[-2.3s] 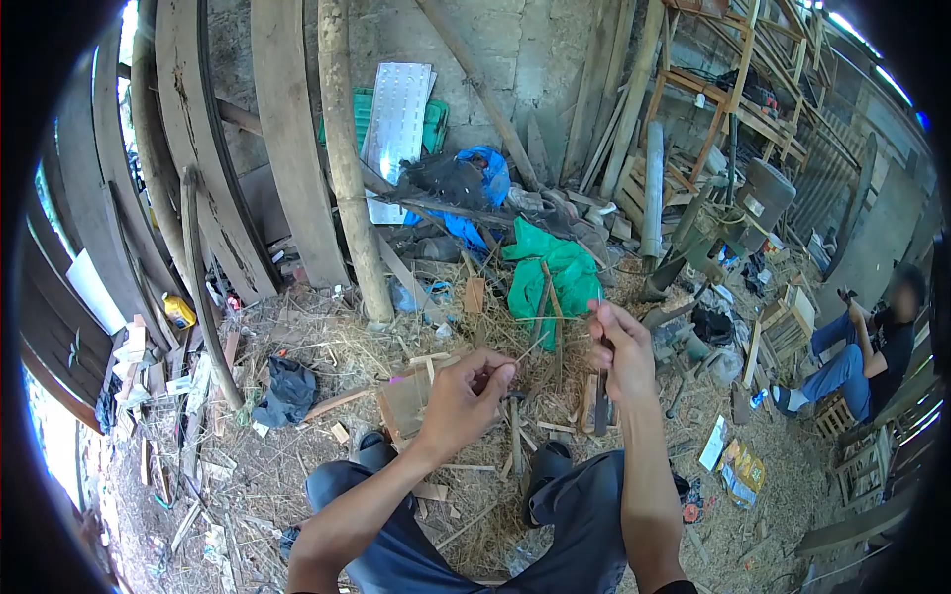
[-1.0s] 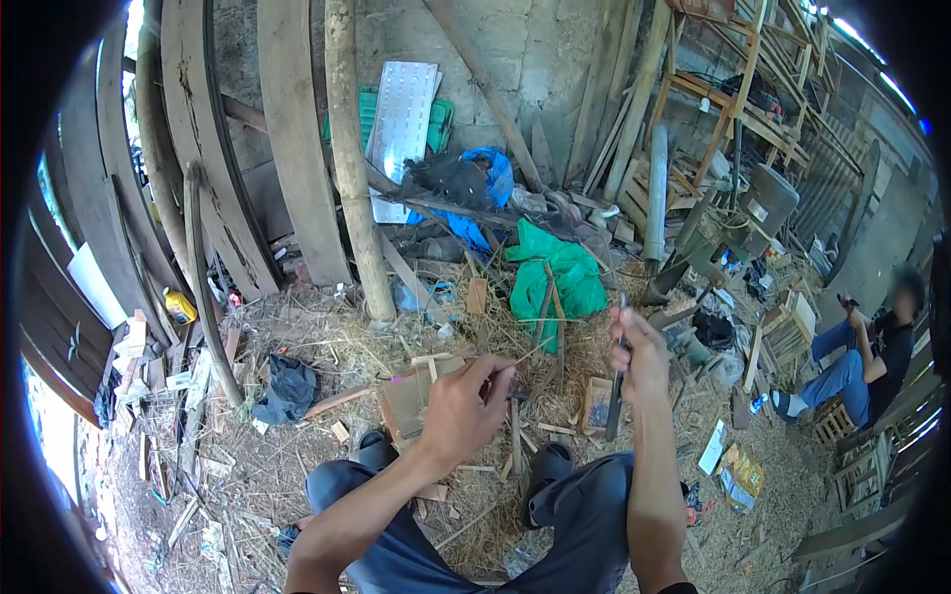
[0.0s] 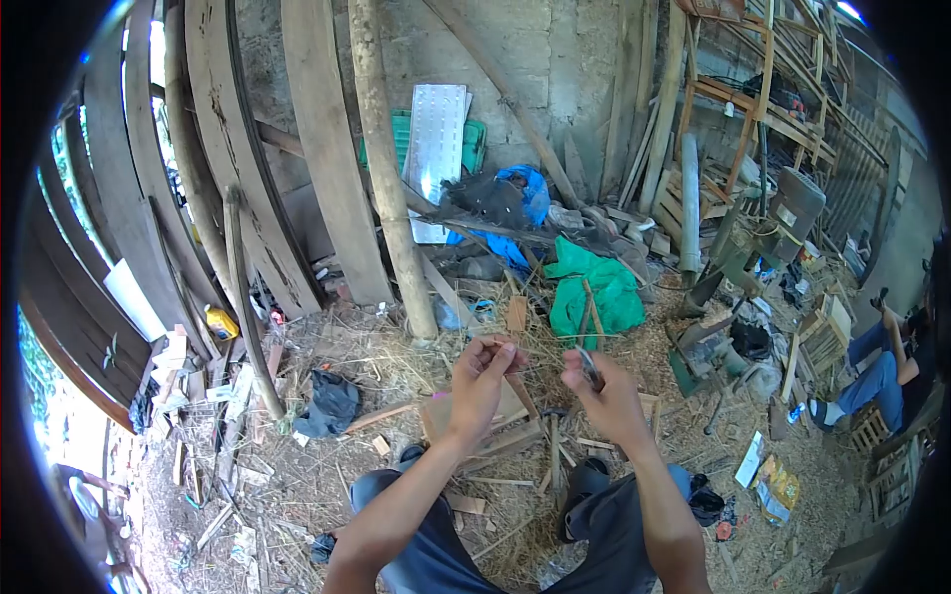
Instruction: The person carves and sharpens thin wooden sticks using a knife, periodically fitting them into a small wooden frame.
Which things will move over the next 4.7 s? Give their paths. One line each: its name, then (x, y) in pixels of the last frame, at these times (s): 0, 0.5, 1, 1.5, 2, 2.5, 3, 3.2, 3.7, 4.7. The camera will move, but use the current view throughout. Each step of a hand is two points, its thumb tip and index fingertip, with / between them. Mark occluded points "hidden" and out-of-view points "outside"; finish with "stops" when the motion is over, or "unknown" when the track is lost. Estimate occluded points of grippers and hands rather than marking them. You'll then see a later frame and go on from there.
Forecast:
carving knife: (593, 379) (617, 398) (595, 406) (599, 407) (649, 390) (609, 399) (596, 401) (628, 395) (586, 406) (613, 400)
thin wooden stick: (541, 350) (589, 369) (591, 347) (601, 346) (595, 370) (569, 330) (594, 344) (588, 358) (586, 338) (587, 354)
left hand: (511, 345)/(511, 344) (559, 396)/(561, 390) (554, 383)/(559, 382) (559, 389)/(562, 389) (558, 400)/(560, 397) (541, 374)/(545, 379) (558, 387)/(554, 385) (555, 393)/(553, 391) (546, 379)/(548, 387) (556, 388)/(560, 399)
right hand: (569, 372)/(574, 360) (607, 350)/(596, 351) (571, 382)/(555, 364) (574, 380)/(564, 384) (634, 343)/(621, 346) (592, 361)/(580, 352) (575, 371)/(566, 372) (611, 349)/(602, 351) (566, 377)/(551, 370) (595, 352)/(581, 356)

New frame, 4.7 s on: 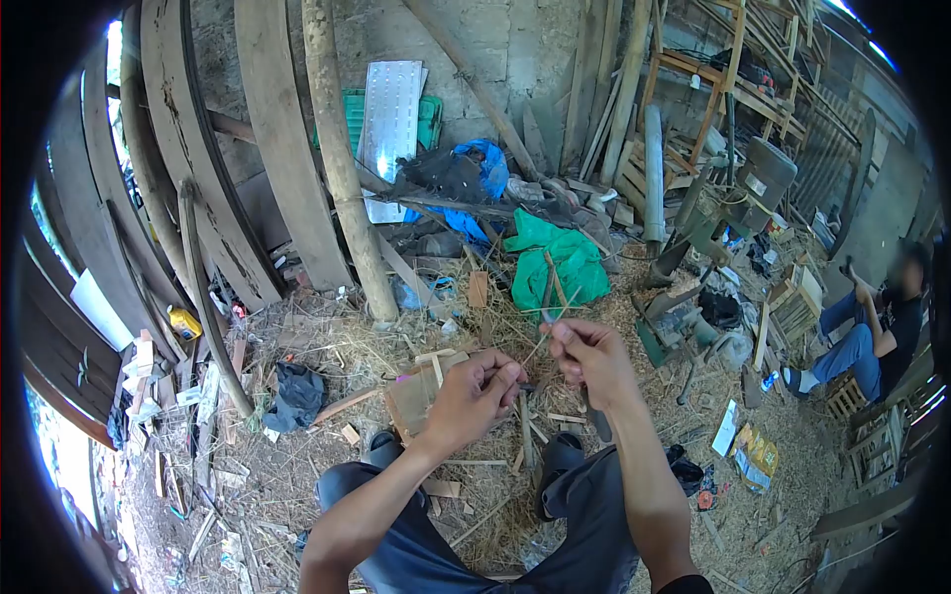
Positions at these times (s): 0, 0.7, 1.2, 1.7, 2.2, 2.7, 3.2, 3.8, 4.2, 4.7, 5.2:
carving knife: (580, 377) (569, 384) (618, 362) (568, 384) (613, 369) (602, 369) (594, 377) (554, 378) (571, 380) (578, 382) (579, 383)
left hand: (517, 367)/(522, 379) (511, 362)/(519, 376) (514, 375)/(519, 390) (511, 365)/(516, 380) (512, 378)/(517, 396) (517, 378)/(519, 395) (521, 375)/(522, 389) (509, 366)/(505, 367) (522, 370)/(518, 369) (511, 372)/(501, 368) (520, 380)/(515, 377)
right hand: (556, 327)/(542, 332) (543, 340)/(527, 345) (616, 299)/(602, 297) (538, 342)/(524, 347) (607, 306)/(590, 306) (592, 311)/(575, 314) (569, 323)/(556, 326) (531, 347)/(517, 339) (543, 338)/(530, 345) (553, 339)/(539, 334) (552, 338)/(538, 344)

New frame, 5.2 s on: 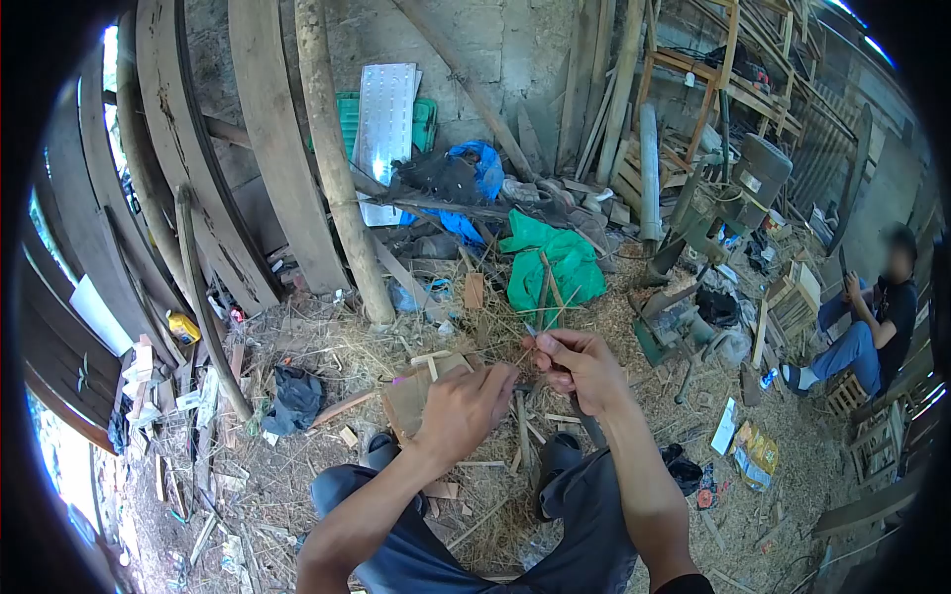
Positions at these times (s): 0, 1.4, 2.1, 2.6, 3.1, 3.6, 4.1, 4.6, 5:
carving knife: (569, 383) (586, 372) (564, 381) (619, 362) (570, 375) (553, 386) (530, 392) (553, 367) (563, 363)
thin wooden stick: (542, 334) (545, 339) (534, 329) (533, 335) (538, 325) (506, 344) (512, 354) (548, 299) (587, 286)
small H-shaped wooden frame: (435, 374) (435, 374) (435, 374) (435, 374) (435, 374) (435, 374) (435, 374) (440, 357) (512, 364)
left hand: (510, 381)/(505, 378) (511, 386)/(507, 382) (508, 374)/(501, 370) (507, 378)/(504, 383) (513, 376)/(509, 373) (473, 373)/(471, 367) (436, 376)/(413, 368) (453, 368)/(444, 363) (500, 373)/(493, 341)
right hand: (542, 338)/(528, 345) (562, 324)/(551, 331) (536, 339)/(521, 340) (614, 298)/(606, 305) (541, 329)/(536, 325) (533, 330)/(523, 333) (491, 361)/(489, 357) (515, 332)/(517, 335) (530, 324)/(527, 326)

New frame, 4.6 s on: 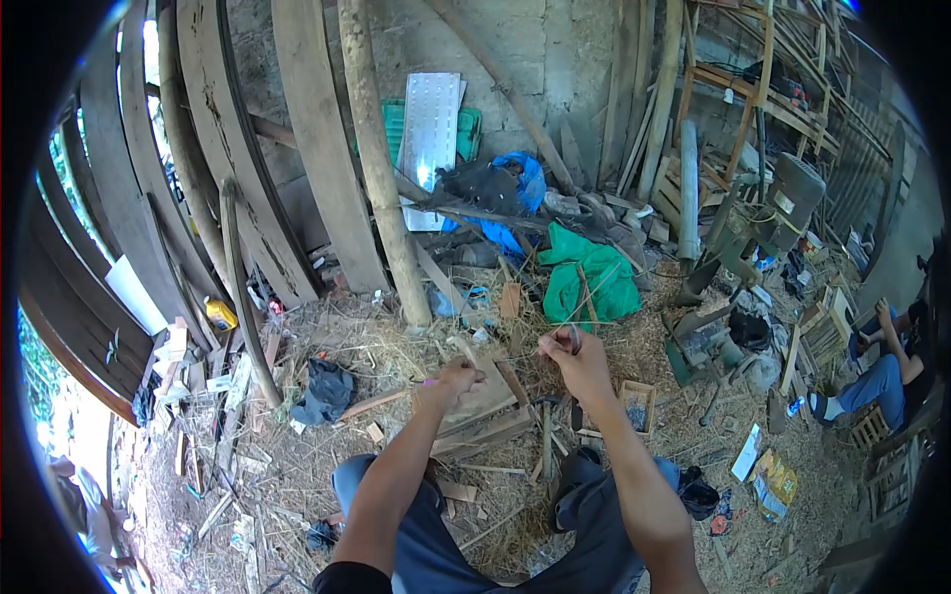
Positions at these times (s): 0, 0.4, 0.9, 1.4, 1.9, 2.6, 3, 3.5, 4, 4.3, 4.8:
thin wooden stick: (576, 312) (613, 302) (611, 342) (614, 342) (617, 346) (606, 367) (603, 370) (613, 359) (596, 303) (520, 319) (510, 332)
small H-shaped wooden frame: (470, 361) (526, 368) (478, 366) (482, 366) (493, 356) (484, 357) (486, 359) (499, 356) (510, 367) (482, 385) (455, 399)
left hand: (483, 374)/(475, 368) (524, 380)/(521, 349) (534, 391)/(529, 365) (532, 397)/(528, 367) (529, 390)/(524, 362) (518, 387)/(513, 359) (519, 390)/(515, 365) (515, 386)/(516, 367) (525, 367)/(520, 359) (482, 360)/(482, 366) (444, 378)/(437, 380)
right hand: (542, 342)/(544, 346) (555, 335)/(553, 337) (550, 366)/(546, 361) (544, 371)/(543, 363) (544, 369)/(545, 360) (543, 370)/(542, 365) (539, 379)/(541, 368) (537, 370)/(541, 363) (555, 332)/(550, 340) (535, 350)/(530, 352) (535, 355)/(536, 352)

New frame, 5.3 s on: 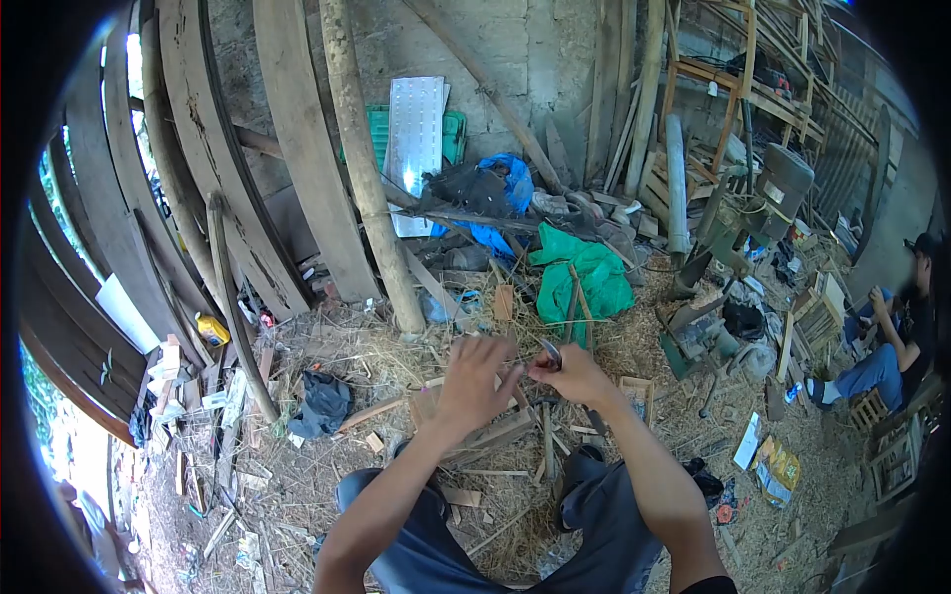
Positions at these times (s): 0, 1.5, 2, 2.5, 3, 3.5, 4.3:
carving knife: (576, 389) (633, 370) (570, 382) (584, 378) (608, 379) (573, 384) (596, 379)
thin wooden stick: (502, 339) (555, 357) (552, 336) (552, 343) (550, 344) (557, 337) (557, 351)
left hand: (509, 363)/(506, 349) (522, 382)/(522, 381) (519, 373)/(521, 375) (523, 372)/(521, 373) (515, 374)/(515, 378) (524, 371)/(523, 377) (521, 381)/(520, 380)
right hand: (533, 373)/(537, 371) (616, 323)/(604, 333) (546, 355)/(533, 348) (563, 339)/(554, 346) (595, 329)/(584, 329) (552, 350)/(541, 356) (581, 334)/(576, 337)

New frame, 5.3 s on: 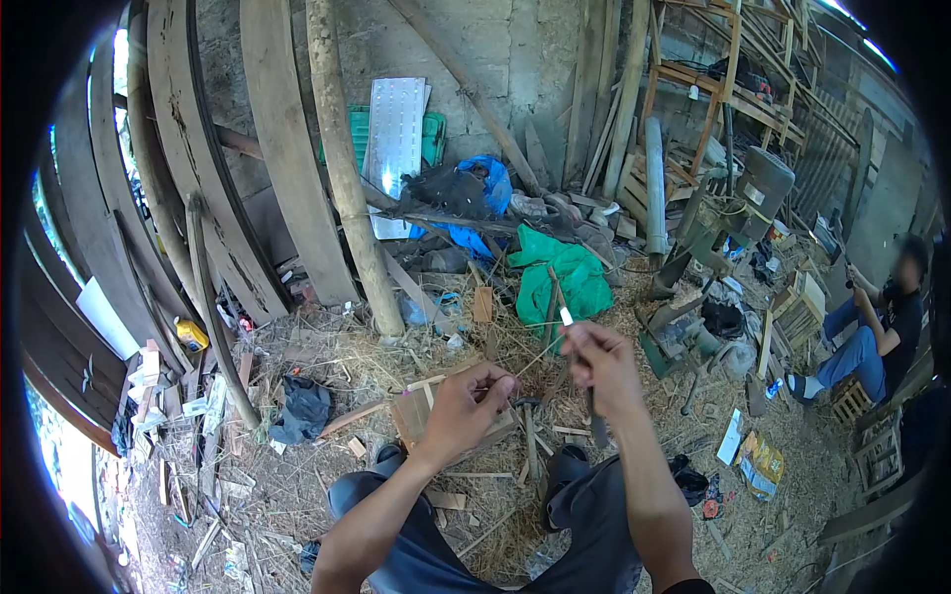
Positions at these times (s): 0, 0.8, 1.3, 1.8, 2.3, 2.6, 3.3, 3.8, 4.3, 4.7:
carving knife: (585, 379) (572, 384) (563, 385) (567, 386) (567, 384) (606, 380) (561, 383) (605, 373) (578, 391) (562, 395)
thin wooden stick: (544, 352) (544, 348) (539, 340) (544, 342) (545, 347) (541, 352) (495, 358) (542, 352) (541, 337) (545, 338)
left hand: (508, 381)/(510, 382) (509, 380)/(507, 381) (502, 376)/(507, 382) (512, 379)/(511, 376) (511, 379)/(510, 376) (508, 382)/(503, 377) (473, 349)/(476, 349) (487, 379)/(488, 374) (511, 377)/(512, 372) (515, 379)/(513, 376)
right hand: (577, 329)/(564, 333) (546, 348)/(535, 352) (537, 358)/(522, 350) (543, 349)/(531, 355) (550, 344)/(535, 347) (602, 319)/(587, 324) (530, 378)/(530, 371) (584, 331)/(580, 325) (559, 347)/(545, 331) (536, 362)/(519, 360)

